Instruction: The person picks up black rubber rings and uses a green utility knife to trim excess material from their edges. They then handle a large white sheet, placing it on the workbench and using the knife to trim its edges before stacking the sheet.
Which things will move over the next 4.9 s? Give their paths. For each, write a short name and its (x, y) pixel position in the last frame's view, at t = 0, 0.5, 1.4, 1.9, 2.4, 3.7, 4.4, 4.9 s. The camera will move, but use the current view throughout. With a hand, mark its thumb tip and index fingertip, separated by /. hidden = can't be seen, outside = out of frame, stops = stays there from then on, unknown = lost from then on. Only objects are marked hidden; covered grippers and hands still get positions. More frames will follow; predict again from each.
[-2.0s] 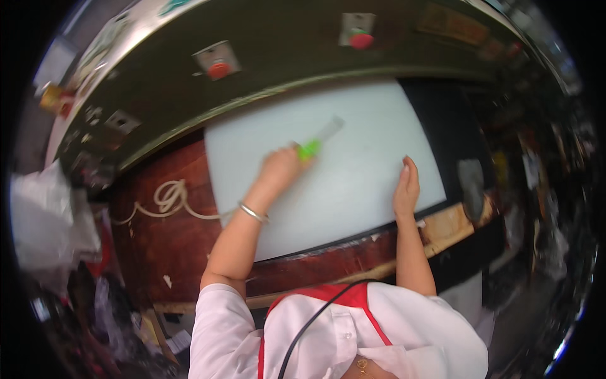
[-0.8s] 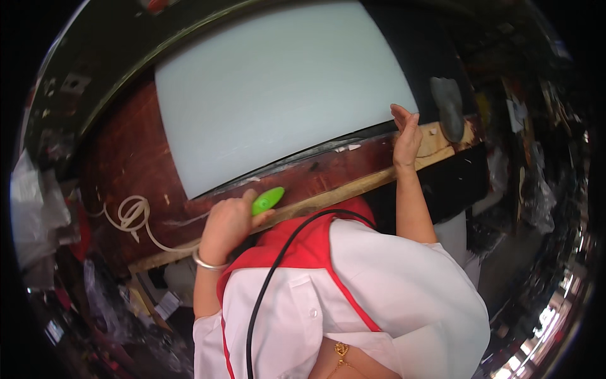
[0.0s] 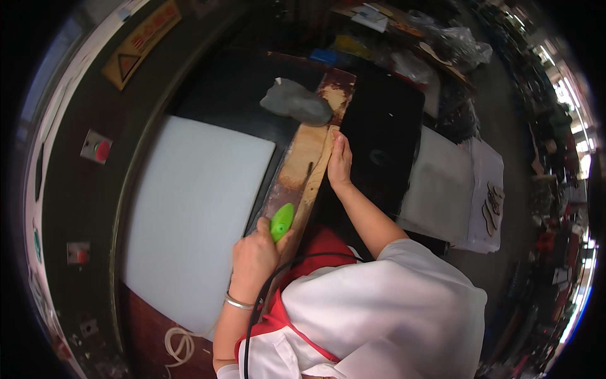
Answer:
green air blow gun with hose: (282, 221) (360, 174) (166, 320) (186, 272) (188, 202) (207, 370) hidden hidden
gray shoe-sole-shaped die: (296, 102) (296, 102) (296, 102) (294, 94) (303, 125) (171, 233) (174, 242) (173, 245)
left hand: (295, 233)/(269, 231) (364, 179)/(342, 182) (183, 311)/(176, 319) (180, 276)/(180, 287) (195, 215)/(187, 218) (207, 377)/outside unknown
right hand: (340, 136)/(335, 132) (386, 203)/(392, 205) (287, 118)/(290, 99) (297, 109)/(299, 82) (327, 104)/(289, 123) (199, 232)/(175, 216) (218, 241)/(199, 229) (225, 244)/(204, 229)

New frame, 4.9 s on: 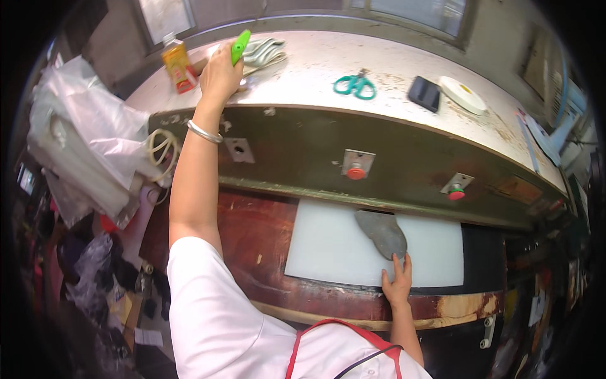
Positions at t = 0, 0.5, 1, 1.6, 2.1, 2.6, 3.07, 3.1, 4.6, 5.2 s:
green air blow gun with hose: (241, 45) (140, 286) (121, 270) (151, 239) hidden hidden hidden hidden hidden hidden
red-brown sliding wooden tray with white cutting board: (341, 270) (341, 270) (341, 270) (341, 270) (341, 270) (351, 258) (351, 250) (351, 249) (379, 279) (379, 279)
left hand: (241, 59)/(230, 45) (145, 280)/(141, 278) (119, 266)/(124, 263) (153, 238)/(154, 240) (128, 254)/(123, 250) (336, 305)/(340, 290) (326, 293)/(326, 282) (325, 292)/(325, 282) (412, 303)/(409, 297) (413, 304)/(409, 295)
right hand: (385, 272)/(395, 255) (393, 262)/(401, 246) (399, 264)/(412, 255) (356, 297)/(366, 286) (366, 316)/(361, 294) (364, 339)/(367, 336) (360, 354)/(358, 349) (362, 356)/(358, 350) (529, 257)/(534, 256) (525, 266)/(524, 265)

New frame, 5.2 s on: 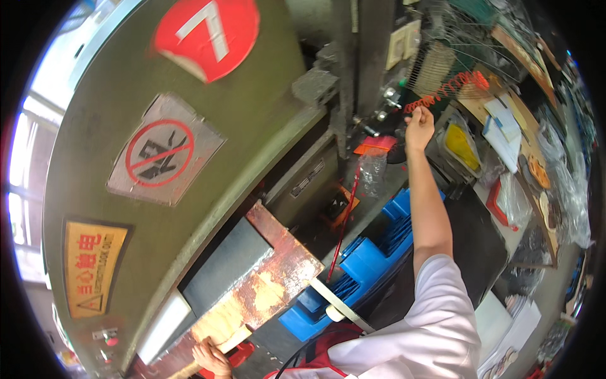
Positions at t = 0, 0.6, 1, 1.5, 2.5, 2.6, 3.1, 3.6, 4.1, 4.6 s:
left hand: (213, 345)/(205, 338) (217, 342)/(211, 333) (218, 340)/(211, 333) (213, 343)/(206, 334) (211, 343)/(201, 334) (213, 341)/(203, 334) (218, 343)/(207, 335) (228, 343)/(222, 336) (243, 345)/(234, 337) (245, 330)/(236, 323)
right hand: (415, 107)/(415, 107) (410, 85)/(409, 97) (407, 110)/(383, 118) (376, 127)/(388, 111) (400, 107)/(407, 103) (398, 107)/(405, 105) (416, 108)/(422, 101) (393, 33)/(411, 4) (391, 25)/(418, 7) (217, 161)/(211, 151)

